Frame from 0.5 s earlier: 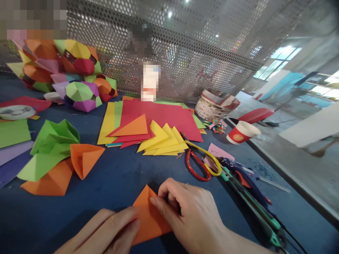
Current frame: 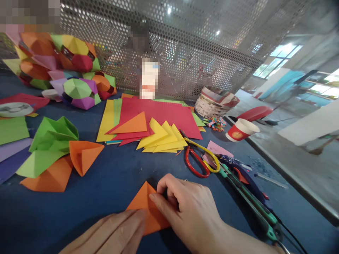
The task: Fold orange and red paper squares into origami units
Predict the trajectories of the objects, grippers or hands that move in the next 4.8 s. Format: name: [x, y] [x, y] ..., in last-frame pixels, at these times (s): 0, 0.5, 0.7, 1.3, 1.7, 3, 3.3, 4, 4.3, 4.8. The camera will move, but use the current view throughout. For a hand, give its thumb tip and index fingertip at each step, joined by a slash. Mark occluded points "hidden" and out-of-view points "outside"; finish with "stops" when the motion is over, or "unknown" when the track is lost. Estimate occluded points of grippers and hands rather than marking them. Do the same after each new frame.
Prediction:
orange paper square: [148, 209] [149, 203] [149, 203] [152, 207] [153, 210] [134, 222] [145, 223] [144, 227] [147, 230] [149, 233]
right hand: [153, 193]/[159, 198] [150, 203]/[155, 192] [156, 209]/[155, 186] [169, 215]/[166, 184] [188, 217]/[172, 190] [153, 216]/[141, 208] [157, 207]/[144, 202] [141, 227]/[146, 198] [152, 228]/[158, 192] [177, 214]/[175, 197]

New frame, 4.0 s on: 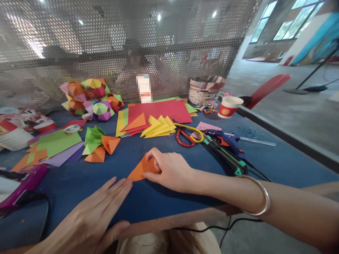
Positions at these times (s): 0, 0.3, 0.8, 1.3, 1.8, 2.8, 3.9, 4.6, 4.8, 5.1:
orange paper square: [144, 169] [146, 169] [146, 170] [144, 167] [139, 164] [145, 168] [145, 172] [146, 173] stops
left hand: [126, 221]/[133, 186] [120, 216]/[130, 186] [121, 198]/[128, 181] [137, 165]/[137, 160] [120, 163]/[127, 176] [131, 168]/[131, 169] [134, 160]/[133, 157] [135, 165]/[133, 161] [135, 163]/[134, 161] [134, 167]/[136, 164]
right hand: [145, 173]/[147, 160] [151, 173]/[154, 157] [165, 165]/[164, 158] [149, 172]/[153, 167] [152, 171]/[152, 172] [151, 166]/[157, 166] [151, 173]/[150, 160] [152, 170]/[151, 159] [156, 169]/[151, 160] [157, 169]/[152, 161]

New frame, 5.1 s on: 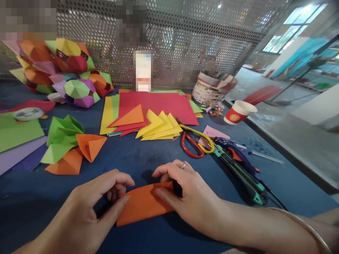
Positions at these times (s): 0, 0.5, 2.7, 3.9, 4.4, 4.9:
orange paper square: [145, 204] [145, 203] [147, 204] [150, 223] [156, 218] [162, 201]
left hand: [126, 190]/[130, 187] [124, 188]/[133, 183] [73, 244]/[122, 234] [136, 218]/[150, 204] [130, 193]/[144, 207] [141, 205]/[163, 198]
right hand: [158, 189]/[153, 180] [161, 187]/[153, 174] [173, 211]/[150, 178] [165, 173]/[160, 179] [172, 225]/[160, 197] [167, 204]/[156, 175]

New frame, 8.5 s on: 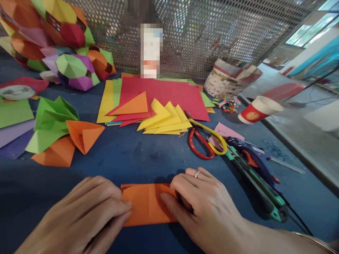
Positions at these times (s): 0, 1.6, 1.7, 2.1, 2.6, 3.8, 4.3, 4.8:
orange paper square: [149, 205] [148, 204] [148, 204] [150, 202] [151, 203] [148, 203] [148, 207] [148, 211]
right hand: [167, 186]/[176, 204] [166, 185]/[175, 203] [167, 185]/[175, 203] [167, 185]/[174, 201] [167, 187]/[174, 202] [170, 221]/[158, 173] [170, 221]/[146, 183] [176, 223]/[147, 242]

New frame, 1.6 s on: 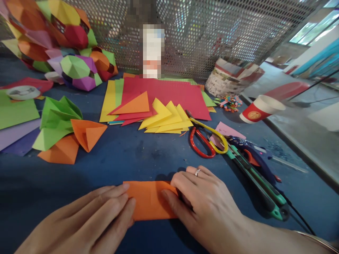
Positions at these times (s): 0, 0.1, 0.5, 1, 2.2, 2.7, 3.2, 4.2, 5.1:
orange paper square: [149, 200] [150, 200] [151, 199] [153, 199] [150, 200] [150, 203] [149, 207] [146, 216] [147, 215]
right hand: [168, 182]/[176, 200] [168, 182]/[176, 200] [168, 182]/[175, 198] [168, 184]/[175, 199] [171, 217]/[159, 171] [171, 217]/[148, 180] [178, 219]/[149, 237] [192, 227]/[190, 251] [159, 221]/[168, 191]

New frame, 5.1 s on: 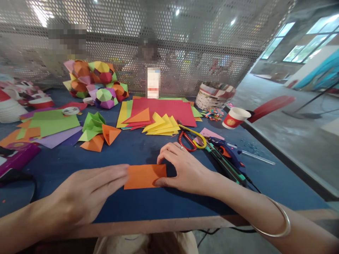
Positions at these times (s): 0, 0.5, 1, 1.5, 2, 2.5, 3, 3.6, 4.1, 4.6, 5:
orange paper square: [145, 176] [153, 171] [148, 163] [153, 164] [150, 168] [147, 166] stops
left hand: [107, 182]/[129, 181] [145, 167]/[151, 162] [131, 177]/[147, 174] [135, 168]/[141, 177] [132, 182]/[149, 187] [128, 192]/[143, 200] [126, 190]/[143, 195] [135, 194]/[147, 197] unknown
right hand: [153, 186]/[160, 167] [160, 165]/[167, 173] [154, 170]/[171, 173] [163, 163]/[148, 163] [161, 175]/[161, 180] [151, 176]/[162, 177] [152, 170]/[161, 175] [153, 170]/[160, 176] [154, 169]/[160, 175] [155, 174]/[159, 166] [166, 172]/[160, 167]

